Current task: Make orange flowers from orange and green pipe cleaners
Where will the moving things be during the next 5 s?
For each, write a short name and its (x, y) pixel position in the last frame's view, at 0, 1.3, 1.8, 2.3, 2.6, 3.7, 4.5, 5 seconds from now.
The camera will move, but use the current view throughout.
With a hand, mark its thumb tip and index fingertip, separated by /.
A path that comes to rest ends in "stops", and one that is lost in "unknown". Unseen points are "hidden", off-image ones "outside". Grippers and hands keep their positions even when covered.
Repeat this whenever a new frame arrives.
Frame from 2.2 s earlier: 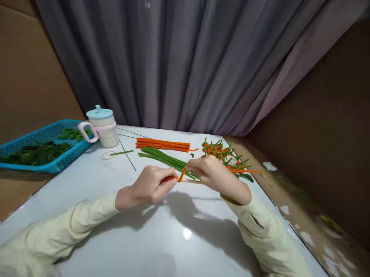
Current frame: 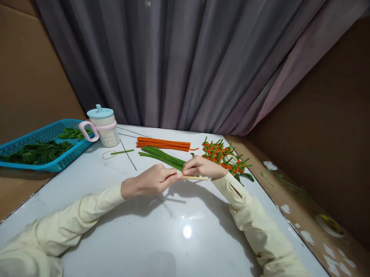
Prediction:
wooden stick: (187, 178) (180, 152) (187, 184) (176, 146) (179, 166) (178, 165) (176, 157) (179, 152)
orange pipe cleaner: (182, 176) (178, 160) (182, 179) (176, 155) (178, 166) (177, 165) (177, 160) (180, 156)
left hand: (179, 175)/(168, 184) (169, 158)/(166, 164) (173, 181)/(165, 188) (168, 151)/(163, 161) (167, 168)/(162, 175) (167, 166)/(161, 174) (165, 160)/(162, 166) (167, 157)/(164, 163)
right hand: (182, 173)/(186, 179) (189, 172)/(183, 177) (188, 172)/(183, 179) (182, 164)/(181, 171) (190, 167)/(187, 172) (186, 166)/(186, 171) (197, 168)/(187, 170) (198, 164)/(191, 170)

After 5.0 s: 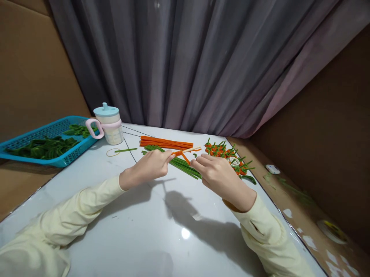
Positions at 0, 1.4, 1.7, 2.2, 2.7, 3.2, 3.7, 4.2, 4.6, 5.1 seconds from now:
wooden stick: (183, 152) (185, 162) (183, 153) (190, 174) (184, 151) (181, 174) (184, 152) (183, 176) (184, 151) (180, 163)
orange pipe cleaner: (184, 156) (184, 162) (180, 155) (184, 172) (180, 153) (178, 173) (180, 152) (179, 175) (181, 152) (177, 163)
left hand: (170, 156)/(167, 163) (180, 162)/(166, 169) (173, 155)/(166, 164) (180, 171)/(163, 174) (171, 155)/(168, 163) (168, 173)/(161, 175) (172, 155)/(168, 163) (167, 174)/(159, 176) (177, 155)/(166, 163) (168, 164)/(158, 168)
right hand: (201, 165)/(194, 171) (194, 156)/(188, 164) (191, 160)/(189, 166) (188, 169)/(189, 176) (182, 156)/(182, 169) (190, 171)/(187, 177) (183, 153)/(179, 166) (195, 168)/(190, 174) (185, 157)/(181, 166) (187, 162)/(188, 167)

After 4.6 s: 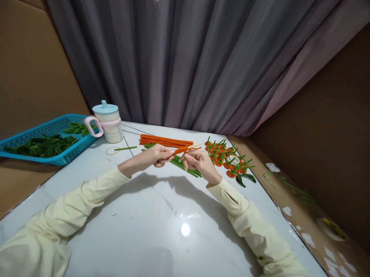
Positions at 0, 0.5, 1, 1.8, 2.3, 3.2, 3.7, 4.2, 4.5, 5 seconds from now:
wooden stick: (184, 149) (180, 161) (182, 169) (190, 157) (185, 151) (184, 168) (190, 173) (189, 173) (190, 176) (192, 178)
orange pipe cleaner: (181, 150) (177, 161) (178, 167) (185, 158) (183, 152) (181, 168) (187, 173) (186, 172) (188, 176) (190, 177)
left hand: (177, 153)/(166, 161) (168, 162)/(158, 166) (172, 165)/(159, 169) (179, 159)/(166, 168) (168, 157)/(167, 162) (167, 168)/(169, 171) (177, 170)/(180, 172) (174, 170)/(180, 172) (179, 173)/(182, 176) (177, 173)/(185, 173)
right hand: (185, 155)/(181, 164) (187, 160)/(189, 165) (185, 166)/(183, 172) (196, 156)/(189, 157) (187, 152)/(188, 162) (182, 167)/(182, 168) (191, 172)/(188, 176) (196, 174)/(194, 171) (191, 178)/(190, 175) (191, 177)/(195, 184)

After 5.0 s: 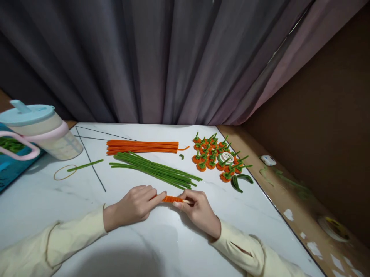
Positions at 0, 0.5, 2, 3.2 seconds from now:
wooden stick: (175, 200) (174, 199) (162, 175) (163, 178)
orange pipe cleaner: (173, 199) (172, 199) (163, 176) (165, 182)
left hand: (154, 197)/(166, 194) (163, 200)/(164, 204) (157, 162)/(162, 169) (168, 175)/(161, 192)
right hand: (174, 200)/(181, 208) (177, 203)/(177, 203) (164, 183)/(163, 188) (160, 182)/(158, 181)

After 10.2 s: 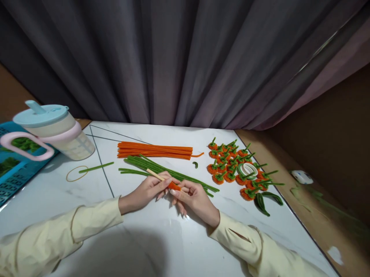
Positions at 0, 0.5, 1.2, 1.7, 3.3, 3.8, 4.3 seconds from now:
wooden stick: (169, 184) (167, 188) (165, 194) (165, 179) (190, 270) (264, 250) (309, 239)
orange pipe cleaner: (174, 187) (174, 189) (174, 196) (171, 181) (169, 227) (163, 199) (169, 200)
left hand: (172, 180)/(176, 192) (174, 189)/(184, 184) (177, 197)/(187, 192) (169, 172)/(177, 179) (183, 250)/(181, 247) (179, 215)/(179, 211) (167, 191)/(185, 195)
right hand: (172, 190)/(176, 196) (172, 191)/(176, 204) (170, 198)/(175, 211) (171, 192)/(172, 198) outside unknown

